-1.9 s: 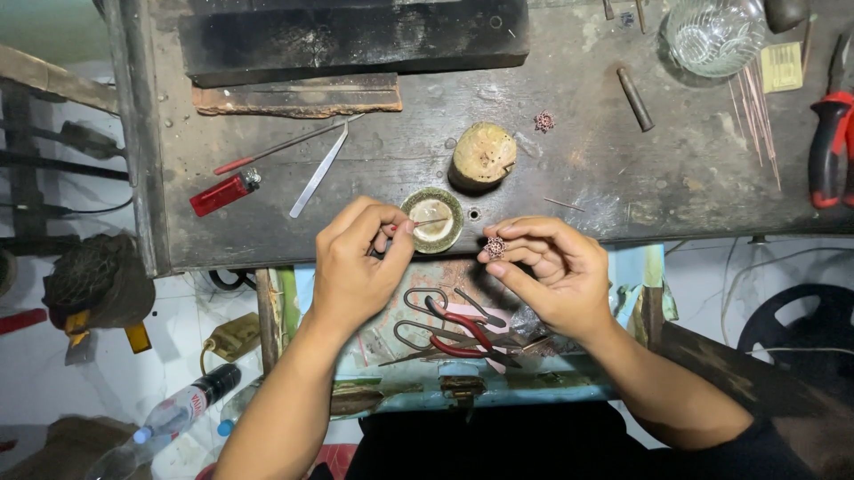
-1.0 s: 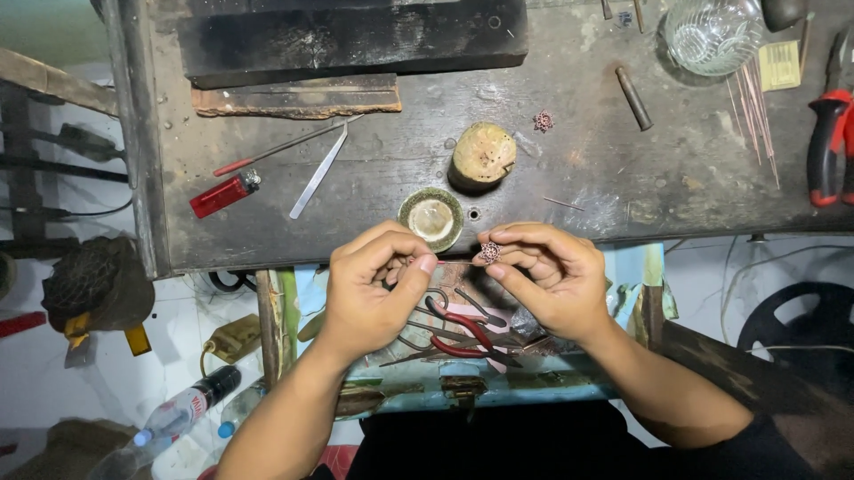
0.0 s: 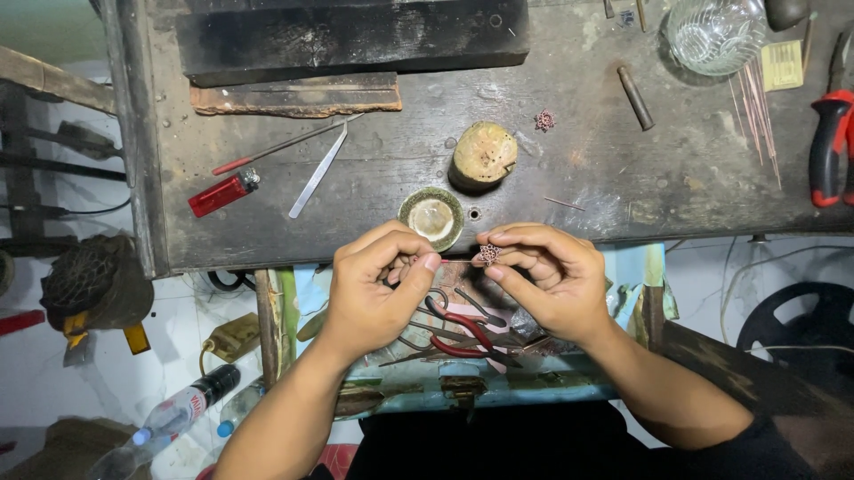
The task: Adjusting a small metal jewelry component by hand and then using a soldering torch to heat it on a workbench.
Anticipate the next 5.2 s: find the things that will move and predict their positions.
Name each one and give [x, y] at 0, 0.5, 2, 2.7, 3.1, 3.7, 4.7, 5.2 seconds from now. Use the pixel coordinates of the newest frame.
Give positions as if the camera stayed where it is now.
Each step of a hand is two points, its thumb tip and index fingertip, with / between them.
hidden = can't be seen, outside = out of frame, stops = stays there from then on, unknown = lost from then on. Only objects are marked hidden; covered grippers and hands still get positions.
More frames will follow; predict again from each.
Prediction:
small copper filigree flower: [487, 253] [488, 254] [476, 286] [470, 272] [470, 274] [471, 274] stops
thin red-handled applicator stick: [446, 260] [446, 261] [407, 212] stops
left hand: [434, 252]/[434, 264] [434, 254]/[434, 265] [455, 287]/[459, 269] [461, 281]/[461, 266] [460, 283]/[462, 267] [459, 290]/[462, 264] [475, 276]/[463, 257] [471, 272]/[466, 263]
right hand: [489, 269]/[496, 241] [489, 269]/[496, 241] [480, 300]/[484, 274] [470, 280]/[475, 266] [472, 281]/[476, 266] [476, 282]/[479, 266] [488, 270]/[482, 258] [486, 273]/[484, 264]

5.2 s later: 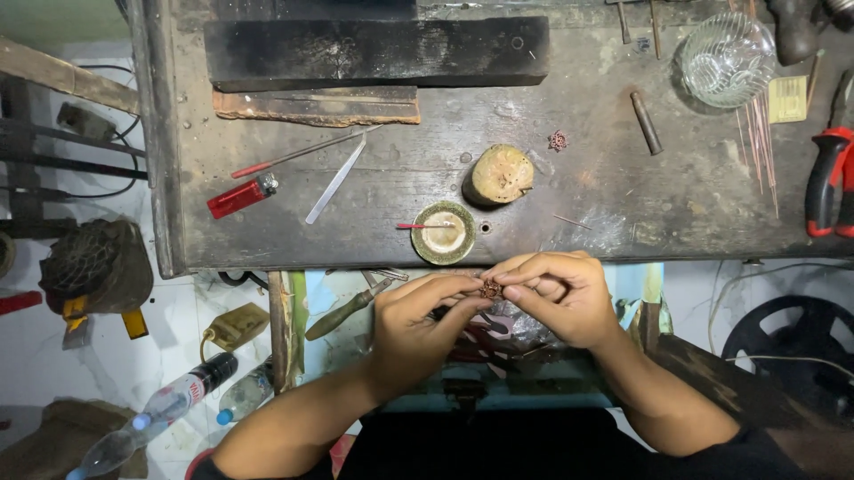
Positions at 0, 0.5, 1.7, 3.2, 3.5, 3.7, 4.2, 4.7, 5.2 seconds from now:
small copper filigree flower: [491, 288] [492, 291] [490, 290] [492, 291] [493, 289] [494, 292] [490, 282] [354, 128] [313, 41]
left hand: [487, 290]/[483, 282] [491, 292]/[488, 283] [488, 292]/[484, 283] [479, 301]/[484, 286] [483, 299]/[485, 285] [482, 301]/[484, 284] [472, 331]/[471, 321] [508, 380]/[489, 366] [507, 376]/[494, 356]
right hand: [499, 289]/[497, 280] [499, 292]/[499, 283] [498, 291]/[500, 285] [495, 303]/[493, 283] [493, 305]/[492, 273] [494, 305]/[490, 277] [487, 299]/[487, 266] [347, 142]/[349, 117] [304, 51]/[311, 31]

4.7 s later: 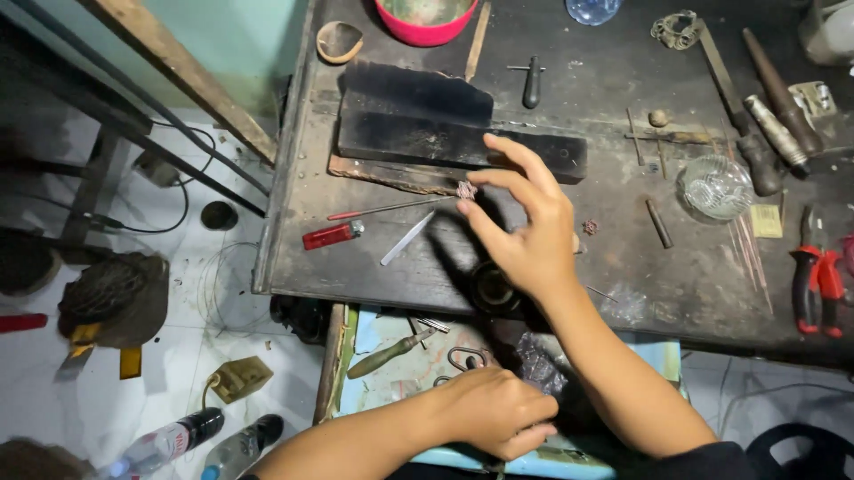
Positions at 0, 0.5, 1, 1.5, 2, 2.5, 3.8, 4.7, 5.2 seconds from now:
small copper filigree flower: [466, 191] [425, 134] stops
metal soldering torch: hidden hidden hidden hidden hidden hidden hidden [66, 270] [301, 376]
light blue workbench drawer: [494, 367] [494, 367] [494, 367] [494, 367] [494, 367] [507, 398] [498, 349] [519, 360] [525, 361]
left hand: [548, 429]/[530, 414] [544, 429]/[531, 411] [544, 429]/[531, 410] [543, 427]/[532, 407] [543, 424]/[524, 409] [469, 472]/[449, 438] [269, 304]/[265, 289] [99, 291]/[120, 278] [348, 403]/[359, 402]
right hand: [464, 198]/[471, 181] [421, 140]/[428, 128] [424, 138]/[432, 128] [426, 141]/[434, 130] [450, 241]/[456, 225] [655, 436]/[661, 439] [657, 339]/[659, 347] [511, 409]/[503, 391] [391, 448]/[388, 444]

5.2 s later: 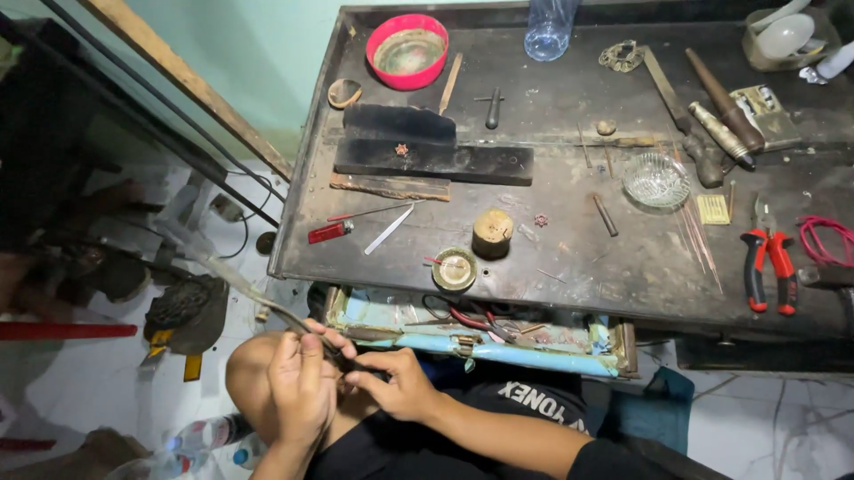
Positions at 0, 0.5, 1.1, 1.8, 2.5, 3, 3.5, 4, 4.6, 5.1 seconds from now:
metal soldering torch: [278, 311] [390, 283] [422, 271] [408, 255] [354, 220] [347, 222] [334, 212] [341, 207] [344, 221] [334, 217]
red lighter: [330, 232] [338, 225] [388, 213] [347, 226] [299, 240] stops
left hand: [310, 333]/[320, 335] [328, 247]/[330, 224] [367, 184]/[388, 212] [361, 219]/[351, 228] [345, 242]/[346, 212] [341, 245]/[342, 217] [332, 236]/[328, 208] [336, 228]/[336, 195] [338, 244]/[338, 211] [332, 243]/[331, 211]
right hand: [346, 377]/[346, 377] [392, 322]/[376, 310] [416, 322]/[435, 270] [393, 301]/[422, 243] [362, 345]/[353, 352] [330, 311]/[322, 312] [359, 296]/[348, 296] [373, 313]/[361, 312] [339, 322]/[328, 319] [363, 338]/[352, 334]

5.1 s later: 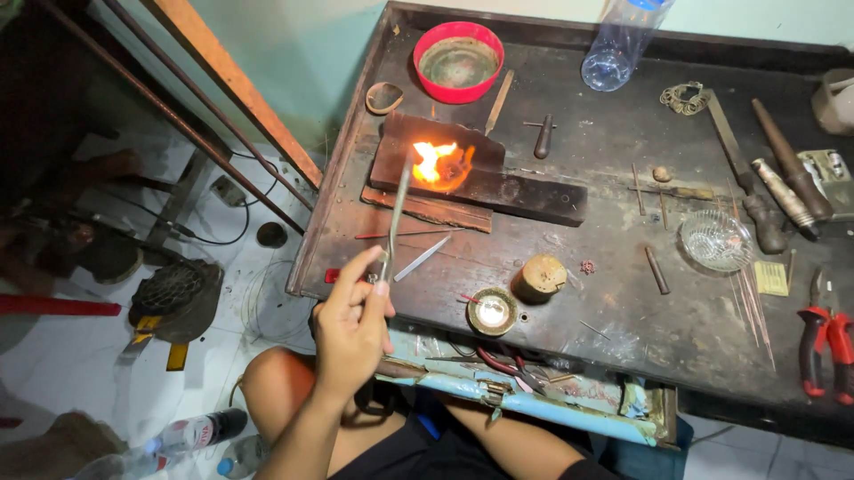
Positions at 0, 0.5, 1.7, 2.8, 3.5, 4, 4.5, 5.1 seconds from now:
metal soldering torch: [386, 260] [393, 255] [391, 264] [399, 255] [403, 249] [417, 270] [416, 272] [422, 261]
left hand: [381, 289]/[383, 252] [390, 286]/[392, 251] [383, 291]/[388, 254] [392, 284]/[397, 245] [393, 278]/[399, 239] [407, 307]/[412, 265] [408, 303]/[411, 262] [414, 294]/[418, 253]
right hand: [371, 362]/[359, 356] [483, 426]/[466, 415] [528, 293]/[553, 247] stops

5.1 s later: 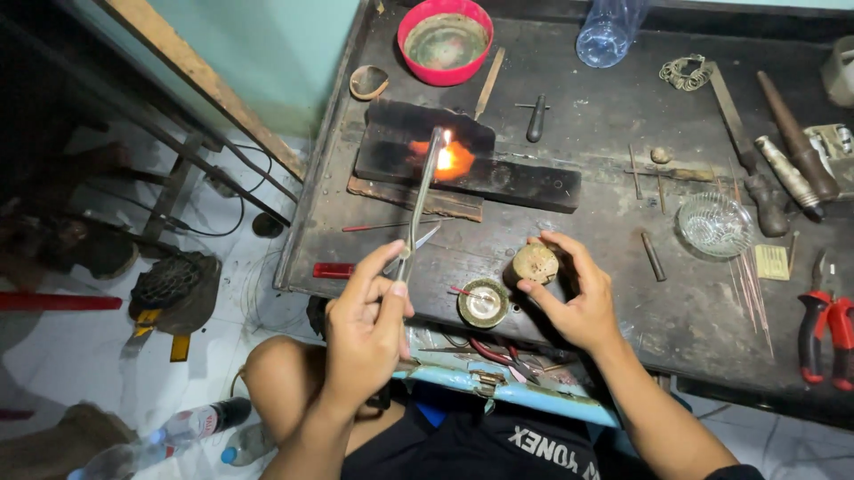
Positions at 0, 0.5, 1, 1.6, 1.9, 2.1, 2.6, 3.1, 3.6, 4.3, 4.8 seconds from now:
metal soldering torch: [404, 252] [413, 257] [407, 251] [398, 245] [393, 243] [385, 246] [410, 253] [377, 242] [392, 272] [408, 246] [359, 248]
left hand: [396, 288]/[400, 244] [401, 294]/[408, 252] [396, 289]/[401, 247] [392, 281]/[397, 237] [386, 277]/[388, 237] [380, 281]/[379, 239] [397, 287]/[407, 245] [367, 277]/[372, 233] [383, 305]/[385, 263] [392, 277]/[407, 236] [350, 283]/[351, 239]

